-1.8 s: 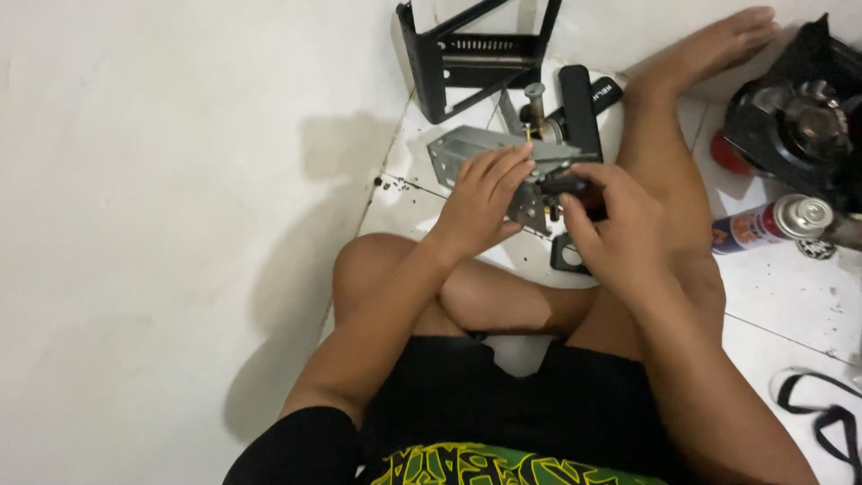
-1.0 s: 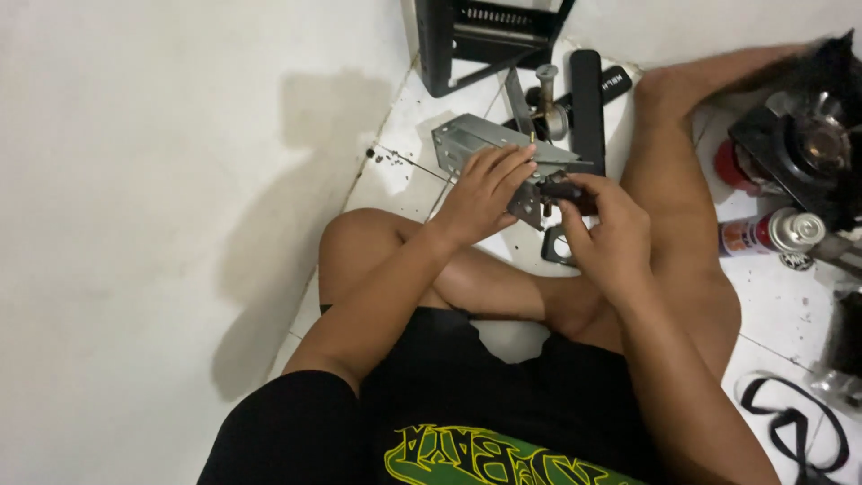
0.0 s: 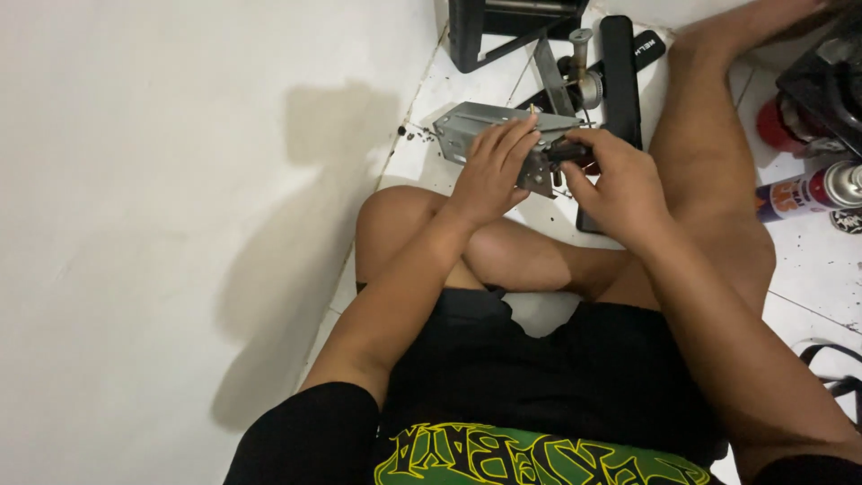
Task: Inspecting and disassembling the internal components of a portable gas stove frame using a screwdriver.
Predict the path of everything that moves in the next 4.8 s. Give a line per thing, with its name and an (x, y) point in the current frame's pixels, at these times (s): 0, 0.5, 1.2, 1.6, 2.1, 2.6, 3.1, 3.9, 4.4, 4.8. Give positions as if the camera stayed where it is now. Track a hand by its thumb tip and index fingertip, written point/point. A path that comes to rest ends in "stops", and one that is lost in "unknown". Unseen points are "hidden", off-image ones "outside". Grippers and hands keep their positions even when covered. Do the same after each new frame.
grey metal stove tray with gas valve: (501, 137) (499, 128) (526, 119) (533, 117) (514, 110) (500, 127) (504, 129) (507, 109) (500, 107) (521, 85)
black-handled screwdriver: (564, 152) (563, 136) (565, 122) (573, 115) (561, 100) (549, 117) (561, 118) (524, 61) (511, 67) (575, 127)
left hand: (527, 184)/(540, 130) (535, 168)/(530, 114) (544, 146)/(530, 112) (556, 145)/(537, 110) (548, 145)/(533, 100) (539, 155)/(524, 108) (530, 169)/(522, 115) (539, 138)/(499, 87) (544, 135)/(493, 85) (569, 139)/(543, 106)
right hand: (564, 165)/(570, 134) (563, 159)/(582, 101) (544, 154)/(574, 87) (542, 150)/(579, 79) (545, 146)/(581, 71) (544, 144)/(569, 82) (557, 137)/(563, 93) (525, 94)/(521, 39) (519, 100)/(515, 48) (556, 148)/(575, 110)

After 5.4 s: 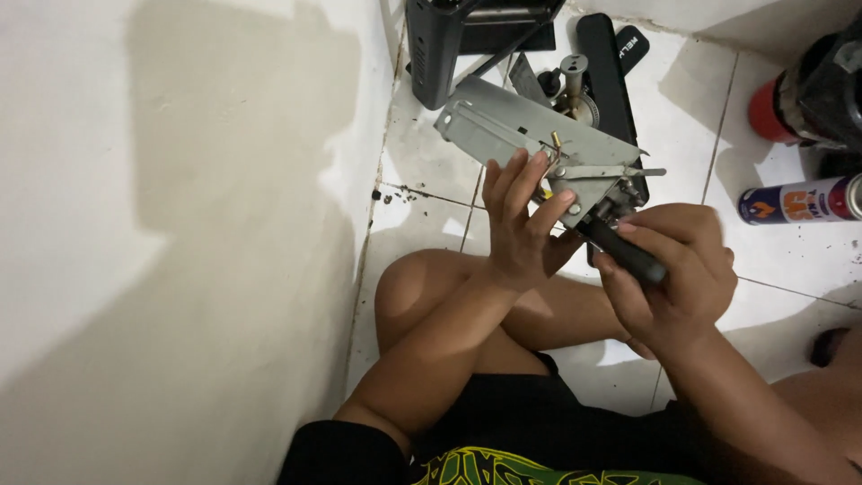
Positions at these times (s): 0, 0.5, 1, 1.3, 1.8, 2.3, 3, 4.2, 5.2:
grey metal stove tray with gas valve: (536, 145) (556, 159) (532, 165) (480, 156) (511, 186) (508, 185) (548, 186) (543, 190) (530, 193)
black-handled screwdriver: (617, 247) (629, 250) (763, 185) (745, 141) (660, 179) (665, 185) (677, 197) stops
left hand: (598, 208)/(574, 191) (612, 234)/(589, 191) (585, 203)/(530, 159) (490, 191)/(444, 140) (430, 167)/(456, 143) (439, 160)/(462, 147) (491, 152)/(511, 134) (515, 165)/(507, 130) (506, 146)/(490, 125)
right hand: (602, 253)/(625, 229) (624, 259)/(657, 222) (795, 217)/(828, 172) (737, 155)/(758, 106) (662, 189)/(665, 163) (668, 176)/(675, 149) (583, 248)/(583, 182) (571, 269)/(577, 185) (563, 164)/(577, 144)

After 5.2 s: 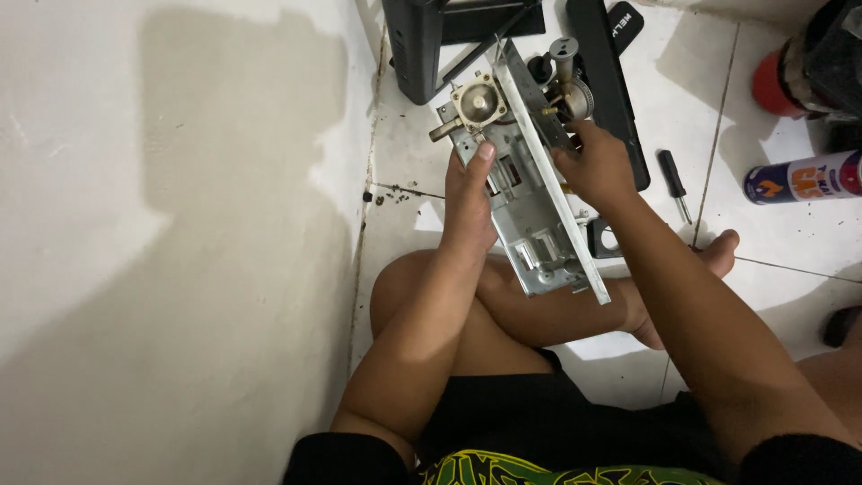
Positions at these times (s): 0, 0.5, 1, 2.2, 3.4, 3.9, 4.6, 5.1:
grey metal stove tray with gas valve: (525, 189) (526, 181) (530, 171) (546, 176) (554, 152) (551, 153) (539, 149) (549, 192)
long black stove side panel: (607, 89) (606, 80) (644, 99) (790, 148) (859, 175) (800, 171) (798, 150) (743, 219)
left hand: (498, 141)/(481, 118) (442, 148)/(474, 121) (438, 154)/(476, 129) (589, 211)/(568, 140) (571, 202)/(519, 128) (567, 201)/(516, 126) (537, 194)/(495, 124) (455, 155)/(494, 138)
right hand: (557, 153)/(571, 131) (606, 162)/(639, 135) (627, 155)/(668, 122) (733, 198)/(788, 150) outside (827, 174)/(810, 138) outside/(833, 163) (780, 176)/(767, 176)

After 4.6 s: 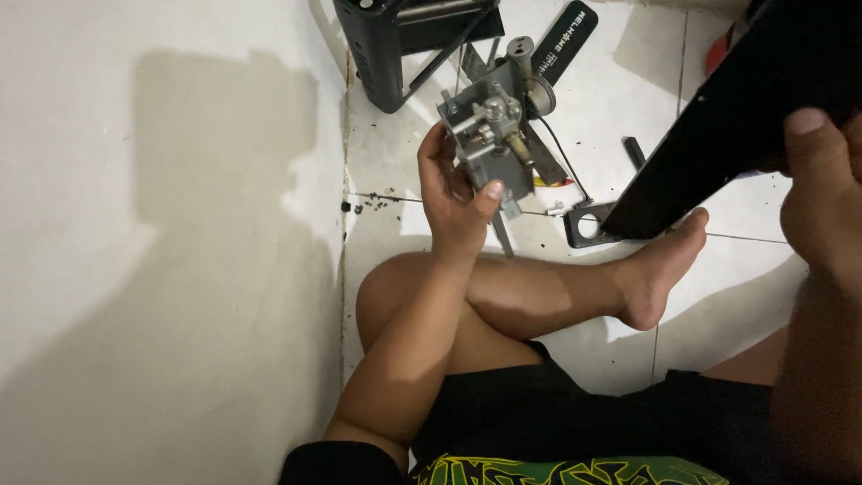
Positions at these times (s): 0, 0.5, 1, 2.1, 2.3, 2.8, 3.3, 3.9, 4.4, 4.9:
grey metal stove tray with gas valve: (492, 141) (514, 182) (506, 164) (507, 168) (505, 167) (503, 164) (510, 154) (512, 158) (508, 152) (513, 151)
long black stove side panel: (734, 115) (691, 191) (669, 238) (677, 254) (703, 224) (761, 162) (762, 182) (746, 162) (687, 141) (645, 149)
left hand: (493, 186)/(448, 122) (417, 156)/(455, 134) (402, 160)/(437, 122) (404, 155)/(442, 123) (404, 155)/(443, 123) (401, 153)/(442, 121) (406, 151)/(446, 120) (408, 154)/(451, 131) stops
right hand: (809, 109)/(782, 122) (733, 141)/(723, 142) (698, 193)/(719, 115) (733, 215)/(719, 183) (751, 192)/(747, 167) (725, 219)/(722, 227) (786, 221)/(783, 196) (693, 223)/(701, 191) (641, 203)/(642, 179) (628, 187)/(617, 169)

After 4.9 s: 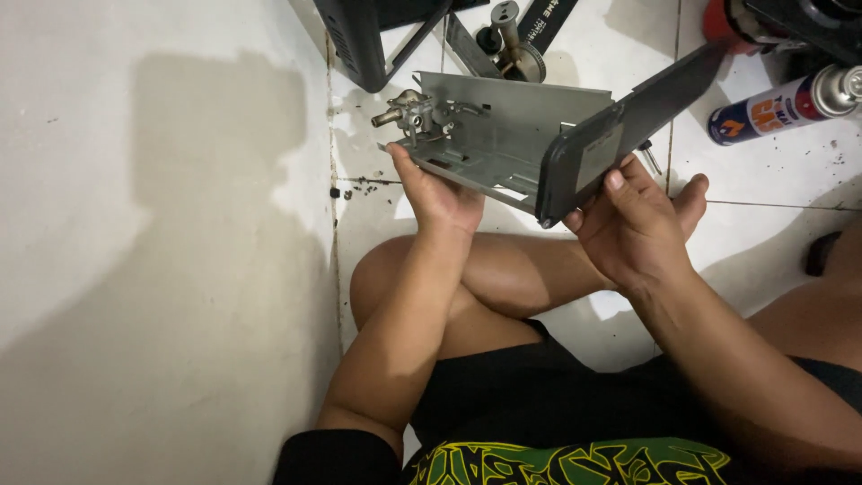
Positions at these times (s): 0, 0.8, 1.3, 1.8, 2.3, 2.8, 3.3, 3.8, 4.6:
grey metal stove tray with gas valve: (496, 137) (495, 139) (500, 146) (492, 139) (496, 136) (509, 158) (511, 163) (498, 151) (495, 143)
long black stove side panel: (630, 132) (660, 115) (776, 94) (657, 119) (622, 135) (627, 210) (619, 226) (594, 183) (593, 159)
left hand: (389, 149)/(433, 121) (389, 148)/(433, 116) (391, 149)/(434, 121) (388, 148)/(433, 117) (387, 147)/(432, 114) (392, 147)/(439, 115) (395, 146)/(441, 115) (399, 140)/(442, 114) (410, 140)/(454, 123)
right hand: (613, 174)/(601, 155) (655, 168)/(642, 135) (809, 148)/(810, 107) (630, 185)/(629, 163) (613, 181)/(597, 174) (599, 213)/(619, 154) (583, 231)/(617, 154) (593, 211)/(589, 169) (566, 202)/(611, 111)

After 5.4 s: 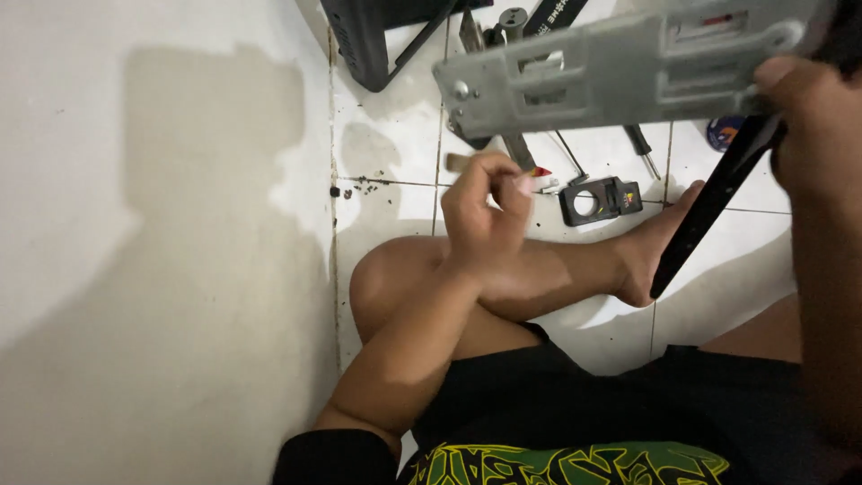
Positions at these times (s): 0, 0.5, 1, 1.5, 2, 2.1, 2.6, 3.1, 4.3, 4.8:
grey metal stove tray with gas valve: (620, 74) (534, 146) (507, 169) (499, 178) (491, 182) (491, 182) (491, 185) (489, 187) (485, 193) (483, 192)
long black stove side panel: (727, 175) (649, 188) (614, 221) (605, 224) (599, 223) (598, 222) (598, 222) (596, 223) stops
left hand: (529, 187)/(521, 180) (577, 181)/(605, 78) (548, 195)/(584, 114) (604, 175)/(560, 150) (591, 183)/(547, 157) (590, 183)/(546, 158) (593, 187)/(544, 161) (588, 186)/(544, 164) stops
right hand: (777, 72)/(768, 57) (642, 157)/(671, 59) (619, 159)/(626, 104) (623, 159)/(613, 112) (621, 160)/(606, 114) (619, 160)/(605, 114) (618, 161)/(604, 114) (616, 163)/(602, 115) (601, 175)/(593, 125) (604, 171)/(592, 125)

